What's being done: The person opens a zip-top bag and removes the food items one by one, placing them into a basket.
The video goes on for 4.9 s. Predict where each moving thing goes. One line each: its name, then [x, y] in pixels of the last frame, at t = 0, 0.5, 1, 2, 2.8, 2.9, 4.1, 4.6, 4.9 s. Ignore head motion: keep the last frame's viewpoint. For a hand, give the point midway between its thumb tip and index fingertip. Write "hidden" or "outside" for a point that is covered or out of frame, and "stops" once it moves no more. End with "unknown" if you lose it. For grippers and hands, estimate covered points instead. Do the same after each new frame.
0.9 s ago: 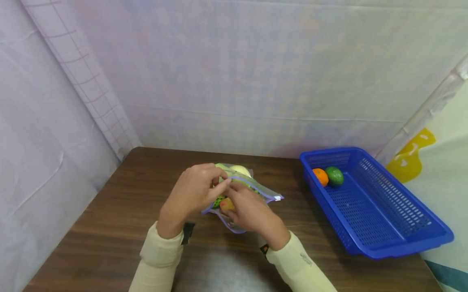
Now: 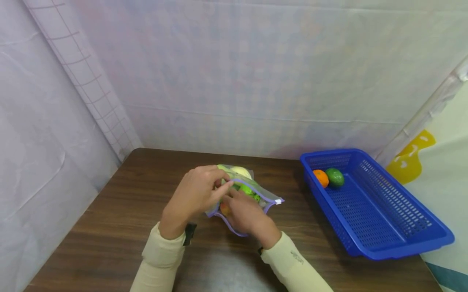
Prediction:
red-yellow peach: [227, 208] [227, 210] [226, 210] [224, 206] [227, 205] [227, 205] [232, 207] [235, 205] [247, 198]
right hand: [219, 204] [220, 208] [220, 207] [221, 203] [224, 202] [224, 202] [227, 207] [230, 206] [240, 198]

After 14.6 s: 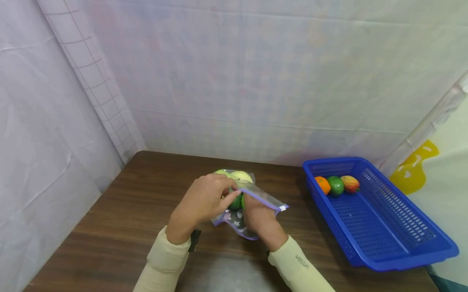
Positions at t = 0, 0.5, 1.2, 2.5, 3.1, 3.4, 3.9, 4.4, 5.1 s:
bright green bumpy vegetable: [244, 200] [244, 199] [242, 198] [243, 203] [251, 204] [262, 195] [278, 185] [294, 174] [308, 168]
right hand: [244, 201] [244, 200] [239, 201] [237, 204] [243, 204] [255, 196] [272, 186] [288, 174] [302, 168]

